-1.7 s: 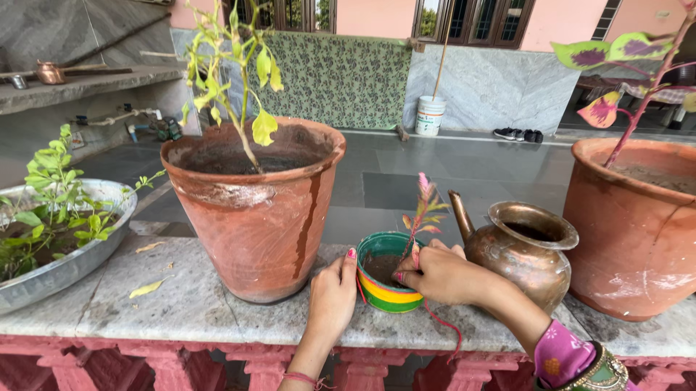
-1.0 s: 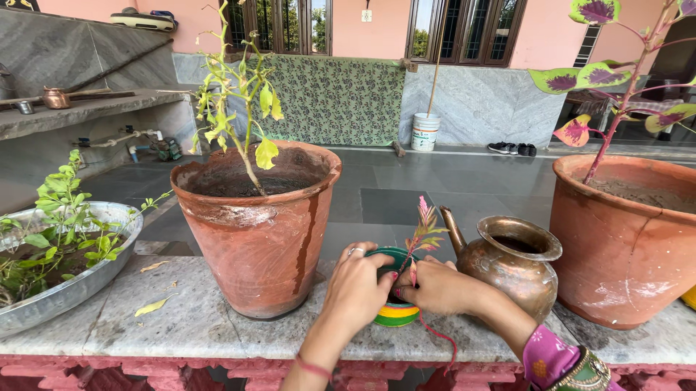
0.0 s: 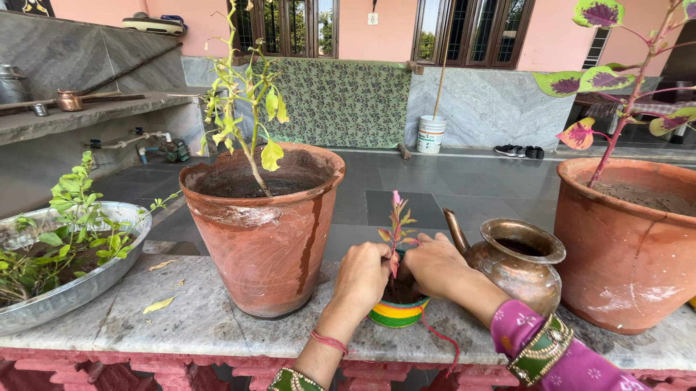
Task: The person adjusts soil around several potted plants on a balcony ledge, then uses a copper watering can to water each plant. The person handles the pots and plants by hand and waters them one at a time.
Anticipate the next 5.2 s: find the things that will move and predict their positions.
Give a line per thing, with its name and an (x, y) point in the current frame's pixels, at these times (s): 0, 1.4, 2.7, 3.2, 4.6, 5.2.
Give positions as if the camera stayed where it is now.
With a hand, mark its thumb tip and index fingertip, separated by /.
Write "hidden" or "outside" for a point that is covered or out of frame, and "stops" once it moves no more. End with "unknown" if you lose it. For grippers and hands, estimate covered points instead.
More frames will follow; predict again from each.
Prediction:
small pink-leaved seedling: (396, 230) (384, 229) (419, 237) (421, 235) (420, 236) (396, 230)
left hand: (389, 264)/(392, 261) (396, 263)/(394, 261) (363, 287)/(367, 276) (373, 287)/(381, 280) (378, 284)/(379, 274) (380, 280)/(382, 260)
right hand: (423, 288)/(411, 285) (397, 292)/(403, 279) (402, 279)/(401, 273) (405, 281)/(401, 274) (406, 288)/(403, 282) (399, 288)/(407, 279)

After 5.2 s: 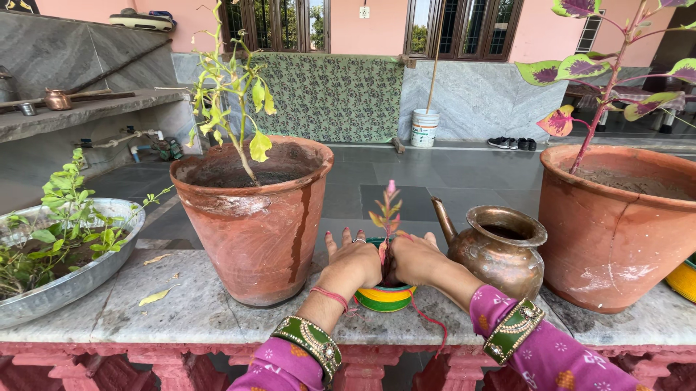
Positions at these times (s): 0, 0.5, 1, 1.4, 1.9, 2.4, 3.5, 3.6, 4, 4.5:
small pink-leaved seedling: (387, 219) (409, 230) (408, 220) (413, 220) (420, 224) (400, 217) (381, 212) stops
left hand: (372, 269)/(374, 250) (373, 271)/(371, 263) (382, 271)/(379, 265) (379, 272)/(379, 269) (397, 276)/(393, 260) (384, 259)/(383, 254) (373, 270)/(358, 236) (369, 271)/(356, 240) (368, 262)/(354, 238) (362, 265)/(341, 230)
right hand: (391, 276)/(399, 267) (393, 276)/(389, 267) (398, 263)/(394, 256) (398, 264)/(395, 242) (420, 245)/(417, 216) (417, 252)/(411, 221) (425, 280)/(420, 265) (426, 280)/(420, 265) (433, 287)/(427, 276) (458, 283)/(450, 271)

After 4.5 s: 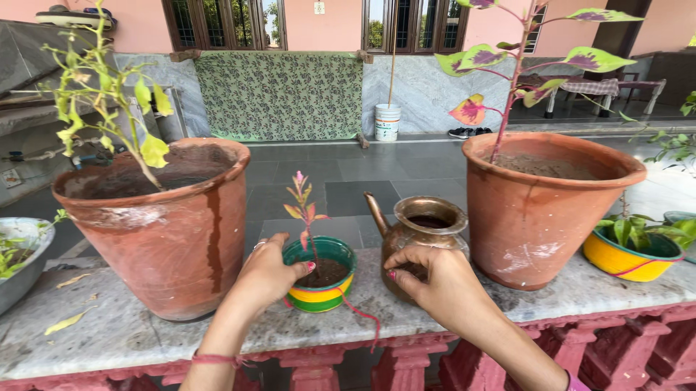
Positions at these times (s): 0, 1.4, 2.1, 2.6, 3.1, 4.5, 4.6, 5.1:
left hand: (308, 267)/(286, 232) (479, 198)/(462, 164) (503, 177)/(476, 160) (480, 173)/(458, 162) (475, 161)/(463, 157) (458, 159)/(444, 164) (454, 162)/(442, 165) (454, 160)/(441, 156)
right hand: (397, 277)/(389, 265) (563, 190)/(565, 172) (547, 187)/(539, 187) (545, 190)/(537, 195) (562, 185)/(538, 186) (506, 201)/(485, 196) (502, 202)/(480, 200) (535, 193)/(492, 204)

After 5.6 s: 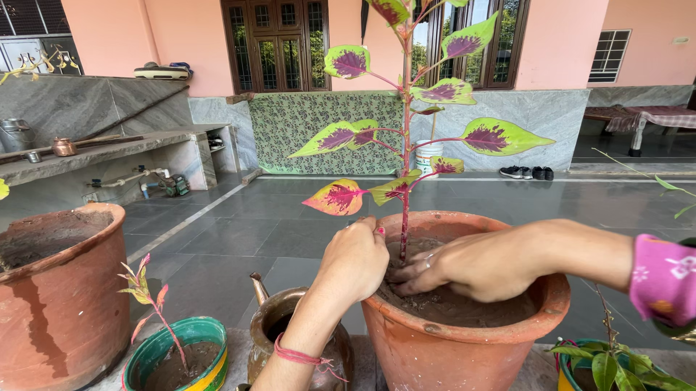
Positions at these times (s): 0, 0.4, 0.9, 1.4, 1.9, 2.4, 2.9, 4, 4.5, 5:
right hand: (464, 286)/(402, 292) (484, 275)/(447, 288) (472, 275)/(417, 281) (471, 295)/(438, 276) (422, 277)/(394, 266) (456, 324)/(408, 323) (498, 272)/(468, 270) (483, 262)/(432, 256) (472, 275)/(425, 265) (458, 286)/(407, 268)

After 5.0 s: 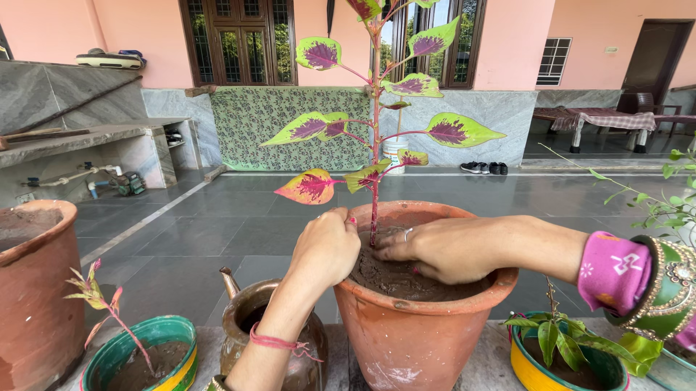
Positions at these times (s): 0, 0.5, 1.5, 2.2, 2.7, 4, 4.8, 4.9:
left hand: (349, 220)/(346, 224) (355, 222)/(349, 226) (362, 227)/(359, 221) (372, 227)/(367, 209) (388, 236)/(379, 212) (603, 325)/(589, 291) (641, 359)/(609, 324) (634, 356)/(605, 323)
right hand: (423, 271)/(376, 256) (455, 268)/(433, 261) (430, 292)/(401, 294) (477, 281)/(464, 280) (482, 284)/(468, 270) outside/(661, 321) outside outside/(694, 358)

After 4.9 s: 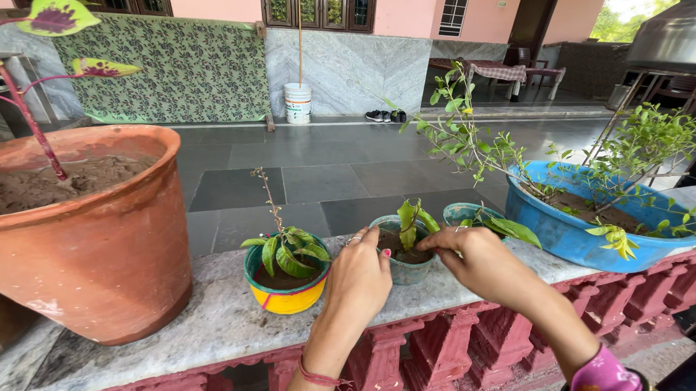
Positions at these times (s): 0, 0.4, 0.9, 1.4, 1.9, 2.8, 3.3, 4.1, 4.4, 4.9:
sapling with long green leaves: (410, 223) (410, 223) (410, 223) (410, 223) (410, 223) (410, 223) (362, 237) (371, 244) (373, 246) (357, 246)
left hand: (383, 250)/(372, 228) (371, 257)/(365, 240) (352, 268)/(352, 252) (332, 281)/(337, 259) (332, 291)/(336, 269) (368, 273)/(326, 227) (369, 289)/(328, 222) (362, 273)/(330, 228) (360, 277)/(328, 228) (355, 277)/(327, 230)
right hand: (440, 253)/(423, 245) (422, 270)/(406, 262) (398, 273)/(379, 264) (372, 278)/(357, 265) (346, 286)/(352, 275) (383, 288)/(375, 275) (383, 215)/(382, 209) (389, 248)/(373, 241) (387, 262)/(379, 248) (384, 259)/(363, 251)

